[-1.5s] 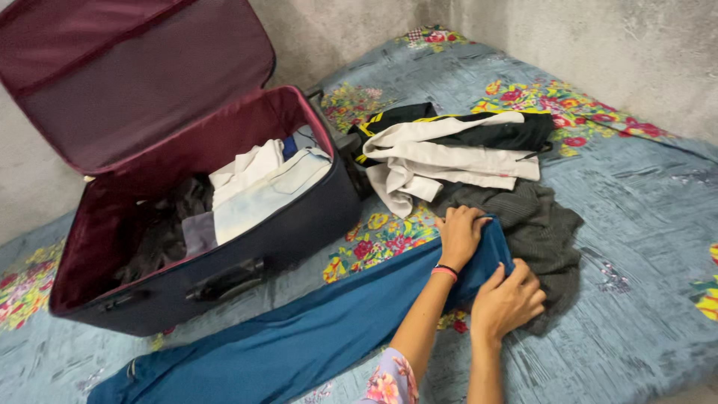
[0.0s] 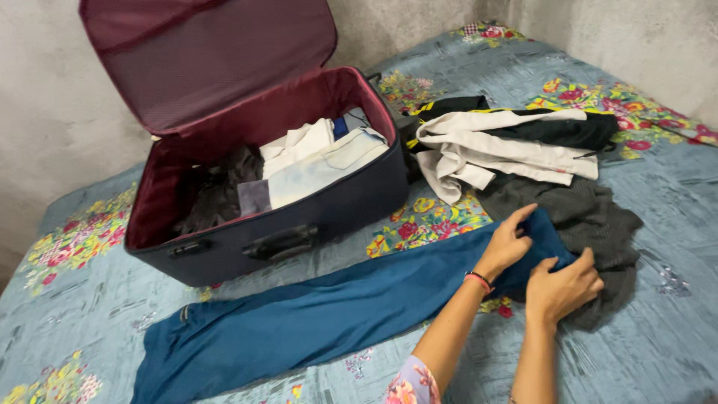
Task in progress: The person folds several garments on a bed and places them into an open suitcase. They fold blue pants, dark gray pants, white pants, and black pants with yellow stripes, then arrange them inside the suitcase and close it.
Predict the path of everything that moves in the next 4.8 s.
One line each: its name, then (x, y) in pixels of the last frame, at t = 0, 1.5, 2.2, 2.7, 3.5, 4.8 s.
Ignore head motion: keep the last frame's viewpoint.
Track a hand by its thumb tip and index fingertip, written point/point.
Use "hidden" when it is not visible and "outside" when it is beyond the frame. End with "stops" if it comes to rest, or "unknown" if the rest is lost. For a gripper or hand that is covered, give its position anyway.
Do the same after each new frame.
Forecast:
blue pants: (353, 305) (311, 323) (290, 332) (286, 333) (286, 337) (326, 324)
left hand: (526, 242)/(532, 210) (355, 287)/(355, 278) (315, 325)/(300, 276) (327, 294)/(317, 279) (338, 312)/(313, 288) (368, 317)/(359, 285)
right hand: (556, 260)/(583, 254) (422, 276)/(419, 251) (418, 293)/(413, 271) (382, 276)/(387, 252) (364, 304)/(366, 269) (438, 261)/(462, 251)

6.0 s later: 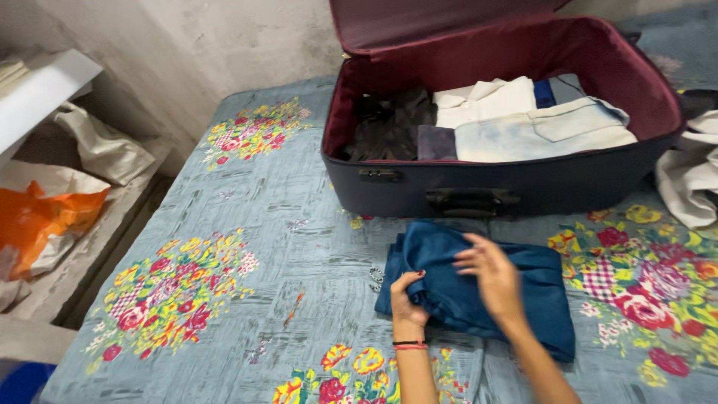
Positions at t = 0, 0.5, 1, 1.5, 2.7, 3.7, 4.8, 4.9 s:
left hand: (416, 275)/(416, 268) (398, 278)/(396, 242) (437, 260)/(436, 245) (560, 356)/(559, 346) (575, 359)/(567, 352) (396, 264)/(387, 264) (393, 261)/(380, 272) (398, 261)/(381, 273)
right hand: (477, 251)/(467, 237) (547, 270)/(559, 246) (559, 265)/(555, 253) (556, 245)/(550, 239) (568, 247)/(555, 218) (474, 266)/(482, 232) (526, 284)/(550, 262) (524, 286)/(552, 267)

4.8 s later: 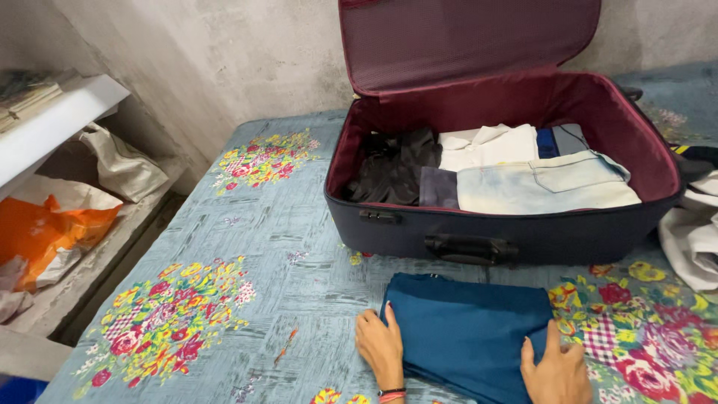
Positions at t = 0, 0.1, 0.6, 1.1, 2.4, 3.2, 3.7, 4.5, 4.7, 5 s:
blue pants: (468, 333) (469, 333) (463, 334) (457, 336) (380, 177) (382, 184) (390, 173) stops
left hand: (388, 305)/(374, 315) (393, 305)/(376, 316) (403, 312)/(379, 312) (390, 315)/(380, 291) (390, 199)/(373, 196) (359, 203)/(358, 207) (502, 203)/(496, 198) outside outside (593, 327)/(611, 331)
right hand: (525, 341)/(551, 319) (523, 342)/(553, 324) (523, 341)/(542, 320) (504, 349)/(503, 311) (390, 136)/(369, 120) (403, 227)/(395, 222) (633, 231)/(622, 223) outside outside (655, 350)/(634, 327)

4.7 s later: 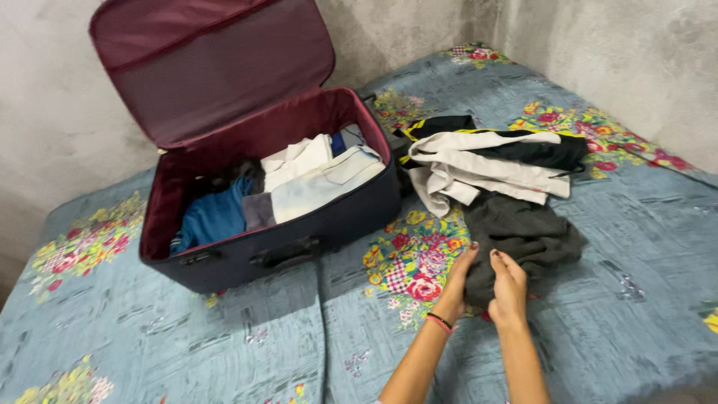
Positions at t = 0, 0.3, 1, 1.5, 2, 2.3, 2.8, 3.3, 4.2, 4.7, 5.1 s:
dark gray ribbed pants: (518, 241) (461, 265) (335, 323) (339, 314) (363, 309) (355, 308) (358, 306) (310, 285) (305, 302) (323, 311) (325, 309)
left hand: (471, 253)/(479, 252) (389, 273)/(403, 271) (223, 338)/(233, 339) (279, 338)/(275, 342) (242, 356)/(223, 351) (261, 356)/(266, 347) (240, 327)/(243, 322) (185, 279)/(202, 278) (148, 325)/(151, 322) (156, 345)/(179, 351) (192, 319)/(193, 320)
right hand: (496, 252)/(487, 248) (415, 274)/(406, 263) (376, 311)/(387, 286) (403, 281)/(405, 262) (443, 278)/(448, 261) (342, 366)/(340, 333) (332, 329)/(340, 303) (351, 253)/(351, 247) (300, 313)/(288, 302) (299, 382)/(298, 369) (295, 328)/(299, 320)

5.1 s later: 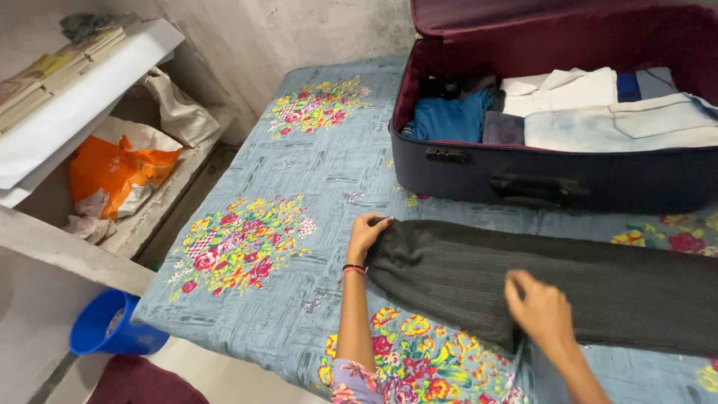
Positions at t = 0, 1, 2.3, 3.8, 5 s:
dark gray ribbed pants: (578, 286) (572, 295) (571, 289) (580, 294) (595, 293)
left hand: (389, 221)/(387, 222) (397, 223)/(390, 223) (363, 222)/(344, 221) (578, 295)/(551, 260) (641, 336)/(677, 311)
right hand: (510, 283)/(513, 278) (516, 228)/(524, 226) (516, 236)/(531, 231) outside outside

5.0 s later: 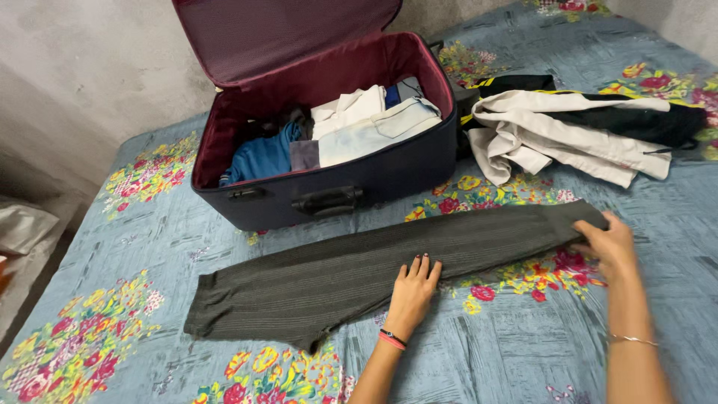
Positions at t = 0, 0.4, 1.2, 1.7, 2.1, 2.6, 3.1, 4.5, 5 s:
dark gray ribbed pants: (398, 264) (410, 279) (355, 288) (349, 291) (370, 278) (417, 279) (418, 281) (418, 285) (412, 288)
left hand: (424, 286)/(437, 259) (444, 323)/(464, 290) (391, 245)/(422, 234) (392, 249)/(416, 236) (409, 236)/(428, 219) (455, 247)/(471, 221) (417, 265)/(422, 236) (408, 262)/(393, 248) (459, 274)/(438, 246)
right hand: (575, 223)/(580, 217) (602, 249)/(618, 240) (404, 267)/(408, 246) (469, 254)/(489, 257) (490, 231)/(512, 230) (549, 238)/(578, 235) (485, 263)/(505, 233) (515, 251)/(522, 237) (503, 261)/(513, 235)

